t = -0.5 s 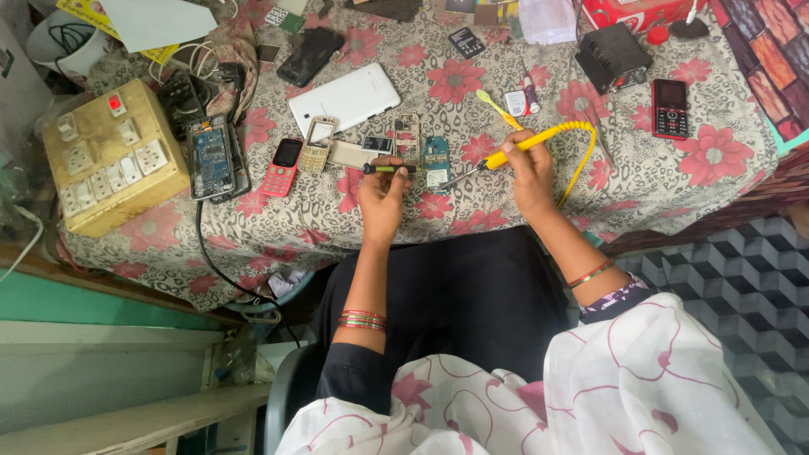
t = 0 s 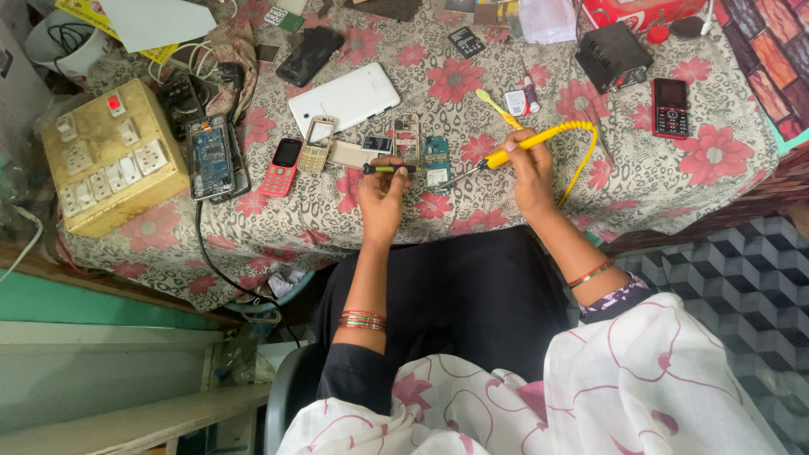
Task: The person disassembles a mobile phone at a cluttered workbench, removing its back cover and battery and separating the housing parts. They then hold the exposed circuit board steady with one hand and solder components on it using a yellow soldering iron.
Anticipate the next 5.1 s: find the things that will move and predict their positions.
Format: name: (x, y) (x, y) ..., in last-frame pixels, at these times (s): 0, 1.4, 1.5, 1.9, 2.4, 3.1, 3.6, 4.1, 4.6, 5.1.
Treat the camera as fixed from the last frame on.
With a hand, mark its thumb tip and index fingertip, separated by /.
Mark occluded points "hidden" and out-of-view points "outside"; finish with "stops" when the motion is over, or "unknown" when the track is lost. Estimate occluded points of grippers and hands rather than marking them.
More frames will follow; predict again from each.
yellow soldering iron: (508, 154) (495, 169) (494, 170) (499, 172) (497, 170) (514, 135) (506, 137) stops
right hand: (511, 143)/(507, 146) (479, 170)/(482, 167) (476, 171)/(481, 167) (483, 173)/(487, 167) (480, 171)/(485, 167) (513, 130)/(513, 127) (505, 139)/(504, 130) stops

